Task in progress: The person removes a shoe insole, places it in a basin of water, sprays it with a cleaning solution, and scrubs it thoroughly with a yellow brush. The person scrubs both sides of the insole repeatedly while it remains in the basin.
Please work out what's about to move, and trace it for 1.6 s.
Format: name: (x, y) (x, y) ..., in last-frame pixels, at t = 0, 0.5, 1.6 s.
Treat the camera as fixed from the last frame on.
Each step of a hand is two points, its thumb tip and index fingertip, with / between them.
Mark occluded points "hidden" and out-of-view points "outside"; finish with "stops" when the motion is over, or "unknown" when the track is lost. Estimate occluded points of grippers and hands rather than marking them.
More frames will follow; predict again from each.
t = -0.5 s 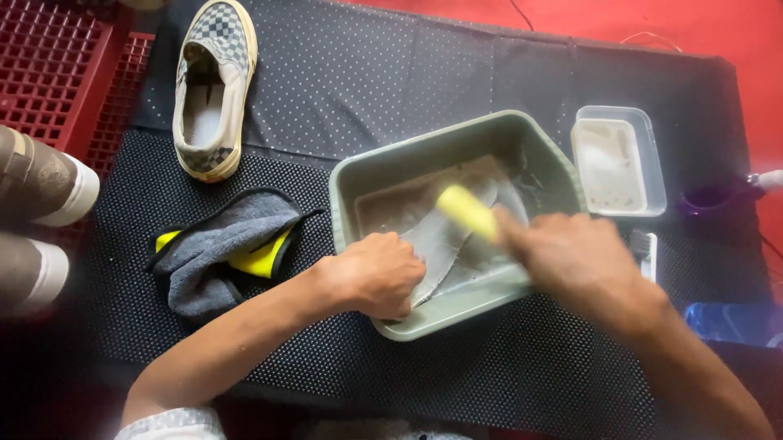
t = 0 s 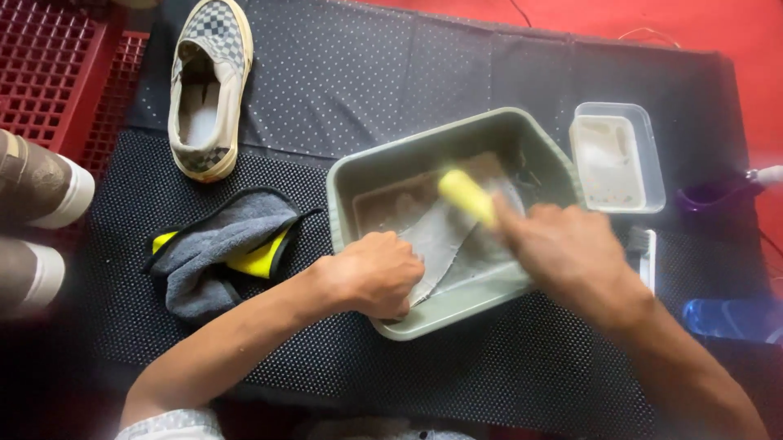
yellow scrub brush: (471, 199) (462, 203) (456, 234)
right hand: (520, 237)/(500, 211) (503, 234)/(491, 218) (502, 250)/(487, 244)

